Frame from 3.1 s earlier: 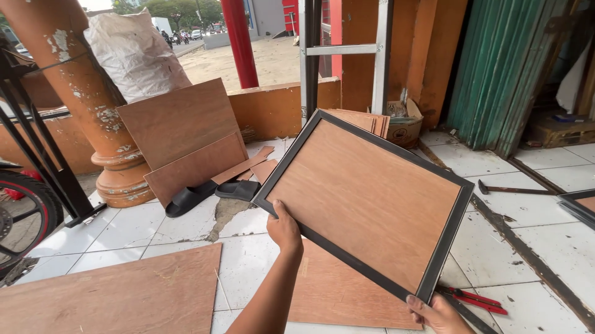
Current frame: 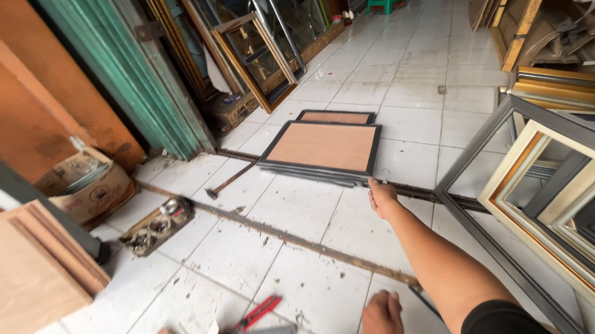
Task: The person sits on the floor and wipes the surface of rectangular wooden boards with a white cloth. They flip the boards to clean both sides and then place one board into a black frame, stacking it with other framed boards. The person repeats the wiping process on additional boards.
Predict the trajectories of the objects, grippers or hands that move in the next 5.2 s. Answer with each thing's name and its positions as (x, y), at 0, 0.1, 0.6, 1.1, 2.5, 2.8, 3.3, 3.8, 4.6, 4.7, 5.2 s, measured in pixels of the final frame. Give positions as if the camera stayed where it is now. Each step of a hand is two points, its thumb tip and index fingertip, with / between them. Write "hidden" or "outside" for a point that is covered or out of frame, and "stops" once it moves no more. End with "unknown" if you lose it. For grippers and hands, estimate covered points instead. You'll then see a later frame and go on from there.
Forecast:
black frame with plywood backing: (323, 147) (261, 182) stops
red utility knife: (258, 314) (258, 314) (258, 314) (258, 314) (258, 314) (258, 314) (222, 311) outside outside outside outside
left hand: (391, 297)/(393, 310) (380, 295)/(390, 320) outside outside outside outside outside outside stops
right hand: (372, 177)/(371, 190) (367, 184)/(359, 195) outside outside outside outside (218, 326)/(231, 310) outside outside outside outside

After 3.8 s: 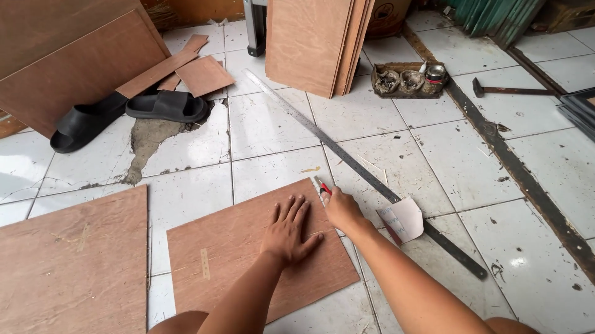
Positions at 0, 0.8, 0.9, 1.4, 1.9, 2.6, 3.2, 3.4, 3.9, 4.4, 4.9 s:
small rectangular plywood board: (260, 255) (260, 255) (260, 255) (260, 255) (260, 254) (286, 203) (303, 234) (308, 229) (322, 235) (292, 221) (301, 224)
white-backed piece of sandpaper: (402, 221) (402, 221) (402, 221) (402, 221) (402, 221) (400, 221) (384, 242) (376, 246) (358, 241) (298, 268) (267, 268)
red utility knife: (324, 188) (323, 198) (326, 201) (344, 234) (443, 218) (454, 228) stops
left hand: (323, 238)/(307, 204) (323, 238)/(307, 204) (323, 237)/(307, 204) (321, 239)/(307, 205) (311, 220)/(287, 181) (323, 253)/(317, 246) (248, 238)/(226, 238) (241, 222)/(239, 217) (249, 239)/(240, 209) (226, 237)/(209, 212) (228, 242)/(218, 210)
right hand: (324, 195)/(331, 199) (325, 208)/(333, 212) (325, 212)/(333, 216) (347, 245)/(355, 254) (436, 223)/(464, 211) (393, 232)/(394, 237) (354, 262)/(361, 239) (339, 253)/(347, 255) (320, 243)/(323, 233) (265, 286)/(260, 280) (239, 304)/(235, 268)

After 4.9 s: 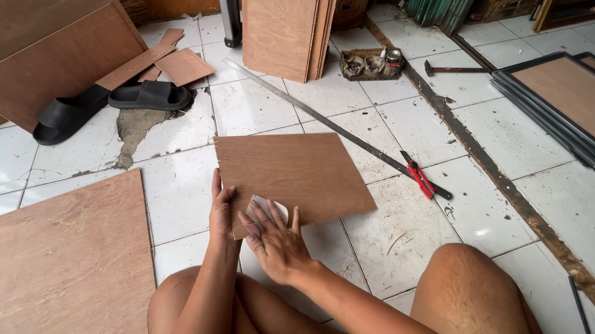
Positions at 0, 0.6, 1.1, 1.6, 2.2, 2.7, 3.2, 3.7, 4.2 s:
small rectangular plywood board: (291, 180) (305, 182) (303, 195) (298, 194) (301, 195) (311, 188) (302, 194) (294, 189) (297, 190)
white-backed piece of sandpaper: (268, 211) (350, 175) (283, 173) (290, 153) (268, 152) (246, 149) (259, 149) (297, 158) (266, 152)
left hand: (232, 193)/(218, 171) (248, 193)/(237, 174) (213, 165)/(235, 152) (202, 171)/(229, 157) (200, 165)/(235, 154) (206, 162)/(239, 150) (230, 152)/(234, 153) (236, 164)/(233, 151) (233, 164)/(236, 159)
right hand: (249, 235)/(240, 213) (323, 176)/(329, 163) (261, 192)/(254, 181) (259, 152)/(266, 139) (238, 153)/(243, 138) (225, 168)/(220, 151) (252, 148)/(257, 159) (270, 158)/(267, 159) (238, 169)/(235, 153)

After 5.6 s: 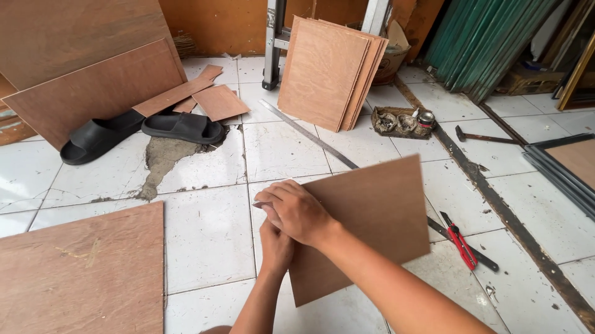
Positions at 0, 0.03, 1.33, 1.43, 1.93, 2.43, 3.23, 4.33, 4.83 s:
small rectangular plywood board: (353, 227) (353, 227) (347, 239) (347, 239) (356, 234) (349, 235) (349, 237) (346, 241) (339, 231)
white-backed piece of sandpaper: (263, 203) (262, 204) (414, 168) (395, 167) (297, 185) (307, 181) (292, 187) (322, 183) (417, 191)
left hand: (290, 216)/(293, 222) (288, 216)/(292, 223) (288, 211)/(295, 210) (288, 210)/(295, 209) (285, 213)/(291, 214) (284, 211)/(290, 210) (284, 211)/(290, 220) (283, 213)/(288, 214) (282, 207)/(285, 214)
right hand: (268, 205)/(263, 199) (263, 206)/(260, 199) (401, 169)/(397, 170) (382, 168)/(377, 165) (282, 202)/(275, 187) (302, 201)/(295, 185) (283, 199)/(278, 189) (312, 189)/(306, 181) (417, 204)/(411, 183)

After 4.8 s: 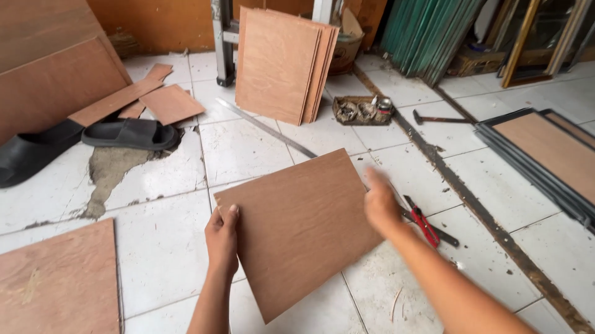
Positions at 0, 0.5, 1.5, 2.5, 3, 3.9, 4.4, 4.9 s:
small rectangular plywood board: (297, 227) (277, 248) (333, 241) (378, 300) (373, 290) (374, 287) (379, 291) (379, 291)
white-backed piece of sandpaper: (374, 178) (333, 225) (421, 225) (401, 168) (355, 170) (443, 165) (391, 164) (399, 157)
left hand: (235, 210)/(239, 217) (199, 229)/(202, 226) (336, 246)/(309, 176) (328, 259)/(322, 281) (320, 261)/(312, 280) (317, 266)/(305, 283) (326, 265)/(318, 281) (323, 270)/(319, 279)
right hand: (375, 191)/(368, 170) (327, 239)/(319, 225) (418, 224)/(394, 209) (401, 202)/(385, 172) (370, 203)/(350, 178) (459, 190)/(433, 149) (397, 203)/(390, 171) (403, 191)/(398, 162)

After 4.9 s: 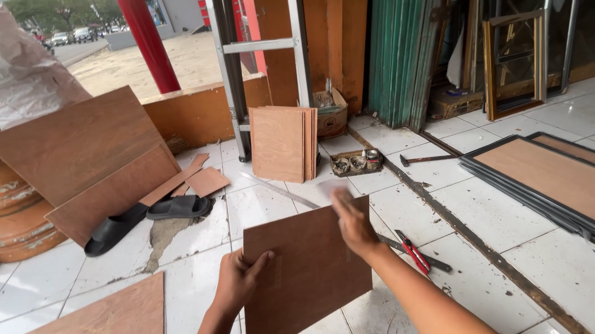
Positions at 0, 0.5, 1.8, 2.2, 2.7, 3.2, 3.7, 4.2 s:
small rectangular plywood board: (307, 269) (316, 269) (269, 256) (263, 253) (266, 251) (264, 248) (250, 246) (290, 265)
white-backed piece of sandpaper: (335, 189) (289, 194) (318, 251) (319, 258) (337, 252) (320, 255) (314, 263) (308, 272)
left hand: (269, 256)/(269, 263) (282, 246)/(279, 253) (268, 286)/(267, 278) (272, 290)/(258, 276) (269, 285)/(254, 271) (262, 285)/(249, 272) (162, 261)/(168, 239) (240, 279)/(244, 261)
right hand: (344, 212)/(333, 192) (309, 223)/(292, 197) (331, 268)/(312, 253) (320, 277)/(306, 258) (333, 269)/(324, 250) (315, 271)/(303, 254) (322, 278)/(306, 258) (308, 290)/(309, 289)

